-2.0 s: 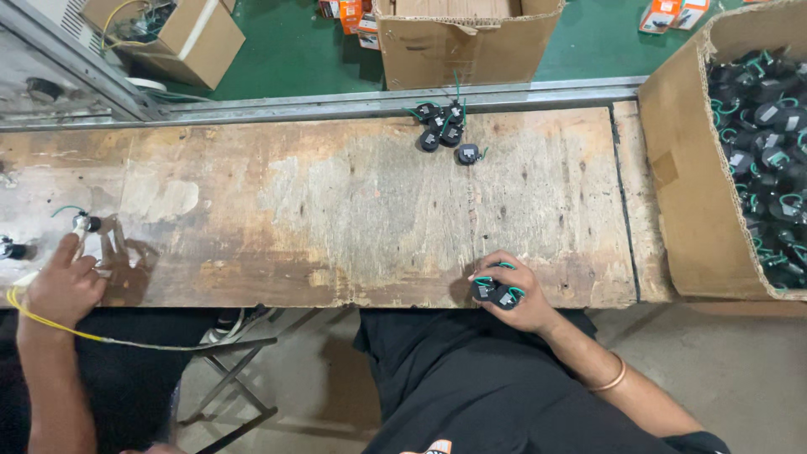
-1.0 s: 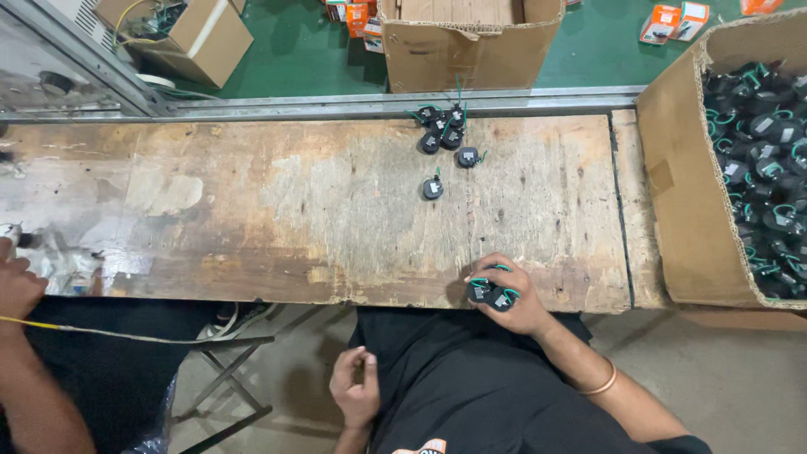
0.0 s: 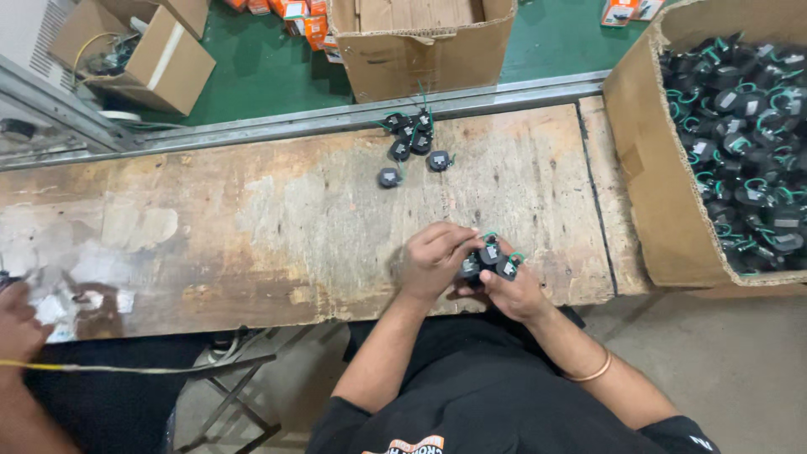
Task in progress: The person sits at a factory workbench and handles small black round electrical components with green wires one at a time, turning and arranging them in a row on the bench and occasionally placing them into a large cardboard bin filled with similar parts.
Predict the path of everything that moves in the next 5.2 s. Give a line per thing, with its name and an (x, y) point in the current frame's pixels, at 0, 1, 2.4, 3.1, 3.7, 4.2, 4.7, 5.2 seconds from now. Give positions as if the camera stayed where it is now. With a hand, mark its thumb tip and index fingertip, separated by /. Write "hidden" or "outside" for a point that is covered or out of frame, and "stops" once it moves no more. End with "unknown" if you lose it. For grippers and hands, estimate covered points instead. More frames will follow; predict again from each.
bunch of black round components with green wires: (497, 260) (505, 259) (512, 250) (508, 246) (496, 242) (504, 239) (500, 249) (490, 246)
black round component with green wire: (388, 178) (388, 178) (491, 254) (490, 256) (472, 249) hidden hidden hidden
black round component with green wire: (438, 160) (438, 160) (438, 160) (438, 160) (468, 220) (498, 244) (489, 253) (489, 252)
left hand: (473, 244)/(471, 234) (471, 257)/(471, 248) (482, 230)/(488, 225) (460, 181)/(450, 181) (465, 201)/(467, 191) (479, 246)/(483, 235) (476, 248)/(475, 235) (278, 157)/(214, 144)
right hand: (488, 271)/(483, 239) (486, 271)/(492, 247) (506, 262)/(507, 232) (508, 258)/(511, 229) (510, 255)/(503, 209) (484, 255)/(505, 210) (472, 266)/(505, 219) (475, 265)/(500, 220)

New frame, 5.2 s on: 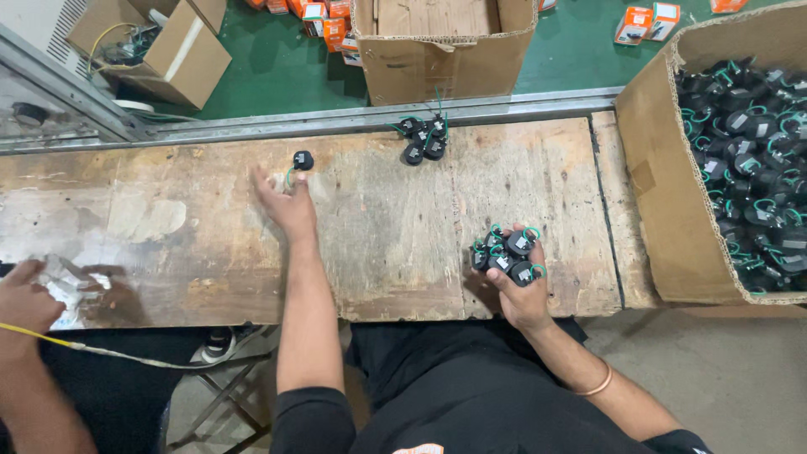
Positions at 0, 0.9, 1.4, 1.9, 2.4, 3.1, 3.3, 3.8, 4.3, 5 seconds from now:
bunch of black round components with green wires: (506, 255) (500, 257) (509, 256) (501, 255) (495, 263) (634, 278) (800, 283) hidden hidden hidden
black round component with green wire: (303, 160) (489, 265) hidden hidden hidden hidden hidden hidden hidden hidden
left hand: (299, 155)/(237, 139) (498, 248)/(497, 236) (495, 258)/(503, 243) (492, 264)/(503, 258) (471, 263)/(475, 248) (464, 299)/(466, 292) (463, 296)/(465, 290) (460, 293)/(462, 285) (455, 286)/(457, 275) (420, 189)/(411, 161)
right hand: (490, 272)/(516, 229) (494, 276)/(500, 222) (505, 269)/(504, 227) (490, 280)/(494, 231) (500, 282)/(493, 239) (633, 308)/(646, 254) (761, 279)/outside (707, 274)/(718, 249) (481, 315)/(475, 303) (453, 312)/(445, 303)

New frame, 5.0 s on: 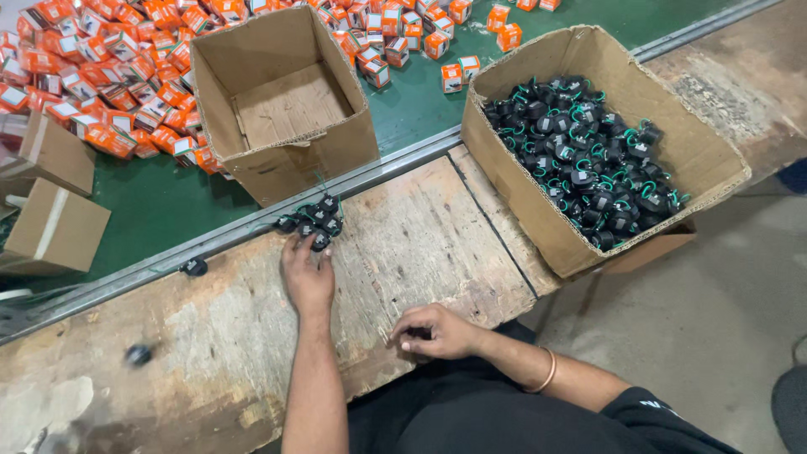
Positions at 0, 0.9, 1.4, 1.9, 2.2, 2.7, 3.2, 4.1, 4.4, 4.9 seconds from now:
black round component with green wire: hidden (337, 274) (419, 312) (416, 313) (421, 308) (426, 307) (422, 304) hidden hidden hidden
black round component with green wire: (194, 266) (194, 266) (194, 266) (194, 266) (194, 266) (194, 266) (338, 282) (426, 307) (435, 292) (435, 298)
black round component with green wire: hidden hidden (318, 271) (318, 271) (318, 271) (318, 271) (318, 271) (318, 271) (318, 271) (383, 283)
left hand: (330, 243)/(310, 221) (339, 273)/(340, 259) (412, 300)/(412, 289) (415, 306)/(405, 299) (402, 301)/(395, 293) (218, 255)/(153, 271) (319, 264)/(314, 258) (410, 294)/(394, 288) (329, 269)/(293, 264) (389, 279)/(369, 254)
right hand: (405, 346)/(395, 340) (418, 308)/(412, 280) (404, 321)/(399, 298) (405, 328)/(409, 307) (410, 322)/(408, 295) (420, 317)/(409, 303) (408, 317)/(403, 281) (422, 321)/(410, 302) (424, 310)/(420, 270) (419, 304)/(410, 299)

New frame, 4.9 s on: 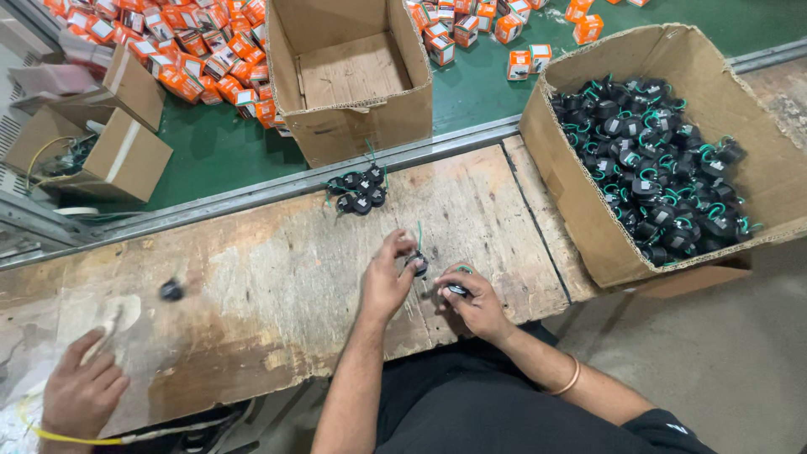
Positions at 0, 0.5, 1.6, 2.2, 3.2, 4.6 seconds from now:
black round component with green wire: (458, 289) (462, 278) (457, 292) (674, 251) hidden hidden
black round component with green wire: (416, 264) (431, 271) (433, 291) (653, 244) hidden hidden
left hand: (418, 261)/(402, 233) (420, 266)/(421, 260) (442, 285)/(433, 277) (428, 275)/(422, 272) (415, 259)/(411, 249) (365, 215)/(357, 181)
right hand: (443, 292)/(435, 285) (445, 292)/(449, 260) (437, 305)/(435, 274) (618, 229)/(644, 231) (483, 314)/(478, 297) (442, 306)/(435, 289)

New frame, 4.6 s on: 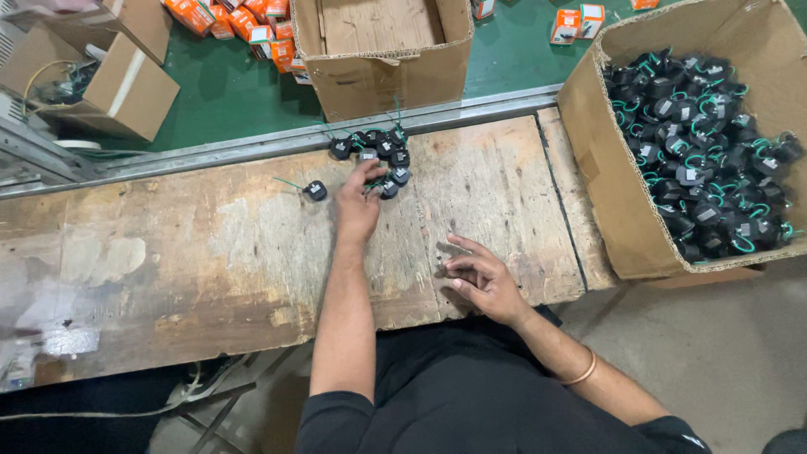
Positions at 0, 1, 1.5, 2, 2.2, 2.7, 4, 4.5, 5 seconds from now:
black round component with green wire: (386, 188) (441, 245) (481, 256) (481, 269) (478, 267) (478, 267) (492, 260) (493, 265) hidden
black round component with green wire: hidden (373, 177) (373, 177) (373, 177) (374, 182) (377, 193) (481, 254) (483, 262) (482, 267)
left hand: (385, 182)/(379, 145) (450, 221)/(448, 211) (469, 253)/(470, 245) (423, 202)/(414, 199) (378, 195)/(379, 165) (388, 191)/(369, 185) (475, 248)/(483, 237) (480, 248)/(480, 242) (473, 258)/(479, 243)
right hand: (455, 284)/(450, 267) (461, 276)/(464, 237) (469, 269)/(475, 247) (464, 273)/(474, 258) (462, 273)/(468, 253) (464, 274)/(466, 242) (470, 268)/(479, 240) (471, 269)/(479, 249) (467, 275)/(479, 253)

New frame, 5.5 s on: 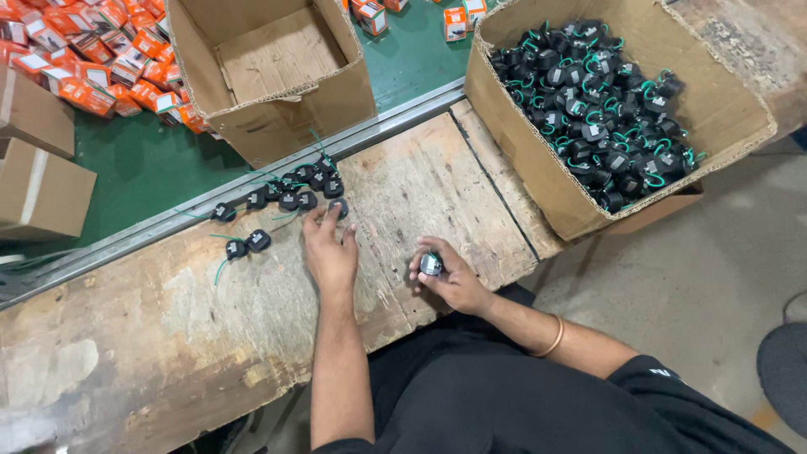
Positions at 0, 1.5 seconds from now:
black round component with green wire: (338, 208) (427, 274)
left hand: (348, 228)/(335, 206) (424, 277)/(430, 255)

